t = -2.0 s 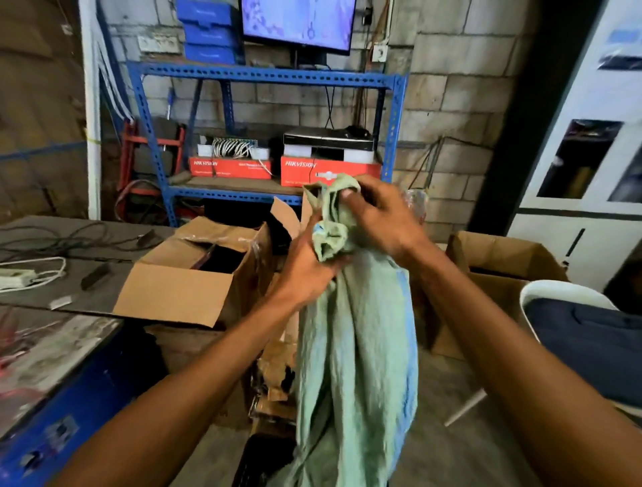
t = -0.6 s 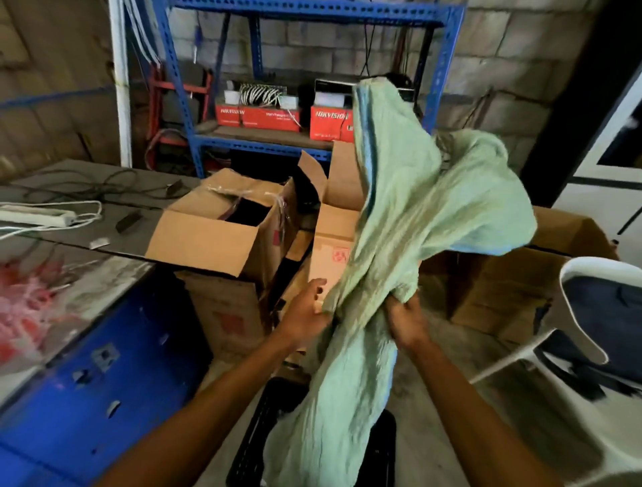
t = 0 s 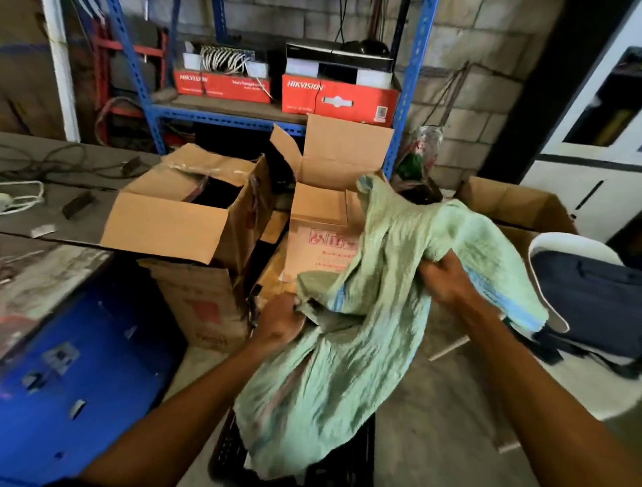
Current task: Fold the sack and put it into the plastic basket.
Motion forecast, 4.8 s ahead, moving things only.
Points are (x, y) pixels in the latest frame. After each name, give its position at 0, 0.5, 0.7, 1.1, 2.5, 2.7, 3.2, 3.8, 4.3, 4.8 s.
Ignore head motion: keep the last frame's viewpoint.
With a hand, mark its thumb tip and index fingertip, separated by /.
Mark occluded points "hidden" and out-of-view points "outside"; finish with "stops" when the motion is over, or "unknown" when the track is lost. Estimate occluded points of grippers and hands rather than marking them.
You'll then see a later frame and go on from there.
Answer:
green woven sack with blue stripe: (373, 306) (372, 298) (371, 289) (359, 305) (378, 287) (379, 300) (365, 315) (373, 287) (362, 295) (354, 272)
left hand: (301, 307)/(299, 316) (299, 300)/(297, 305) (292, 323)/(299, 322) (310, 302)/(313, 304) (306, 273)/(313, 259) (300, 284)/(309, 273) (306, 281)/(318, 275) (305, 278)/(309, 262) (386, 324)/(372, 287) (338, 197)/(345, 179)
right hand: (409, 253)/(402, 232) (414, 249)/(409, 230) (395, 251)/(393, 233) (376, 265)/(370, 249) (398, 259)/(396, 234) (404, 265)/(401, 242) (397, 279)/(387, 259) (400, 255)/(397, 230) (378, 241)/(375, 218) (391, 240)/(423, 149)

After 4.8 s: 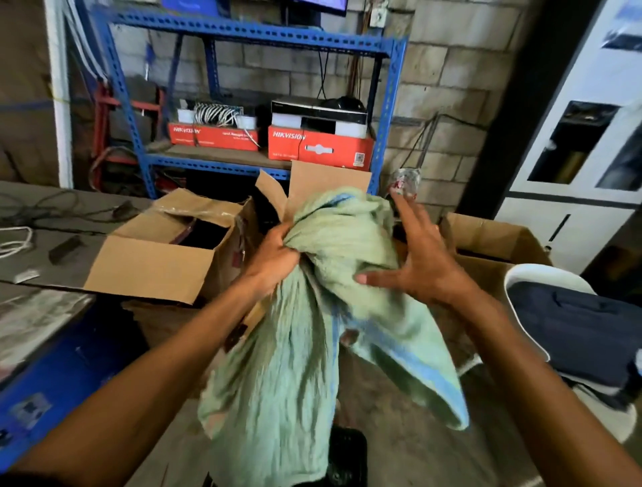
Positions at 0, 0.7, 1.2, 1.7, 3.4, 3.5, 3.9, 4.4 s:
green woven sack with blue stripe: (326, 306) (320, 291) (333, 297) (339, 374) (375, 375) (372, 366) (356, 339) (345, 264)
left hand: (311, 237)/(317, 221) (328, 266)/(308, 219) (318, 248)/(291, 219) (293, 359)/(293, 354) unknown
right hand: (355, 276)/(380, 195) (321, 202)/(336, 184) (349, 233)/(348, 236) (345, 275)/(339, 280) (369, 255)/(363, 268) (385, 265)/(383, 272) (350, 286)/(396, 233) (355, 277)/(352, 226)

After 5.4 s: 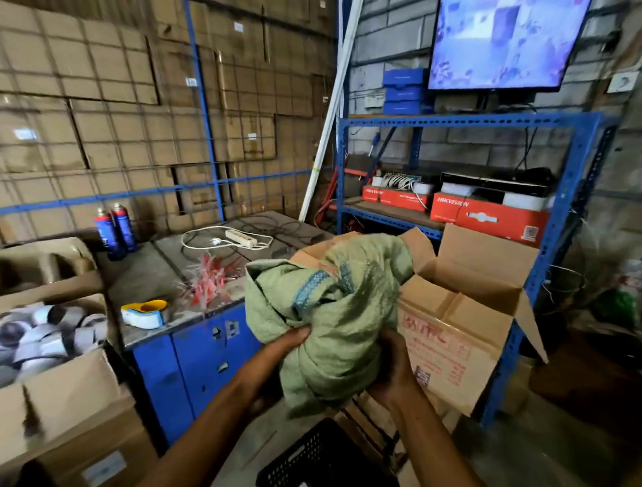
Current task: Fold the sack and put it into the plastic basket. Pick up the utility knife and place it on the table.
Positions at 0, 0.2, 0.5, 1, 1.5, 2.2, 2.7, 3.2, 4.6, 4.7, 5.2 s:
green woven sack with blue stripe: (331, 316) (278, 303) (226, 343) (24, 380) outside outside outside outside outside outside hidden
left hand: (315, 336)/(322, 319) (263, 323)/(276, 308) (203, 354)/(204, 342) (17, 426)/(12, 366) outside outside outside outside unknown
right hand: (369, 329)/(350, 323) (324, 322)/(312, 319) (285, 263)/(260, 277) (46, 351)/(29, 322) outside outside outside outside unknown

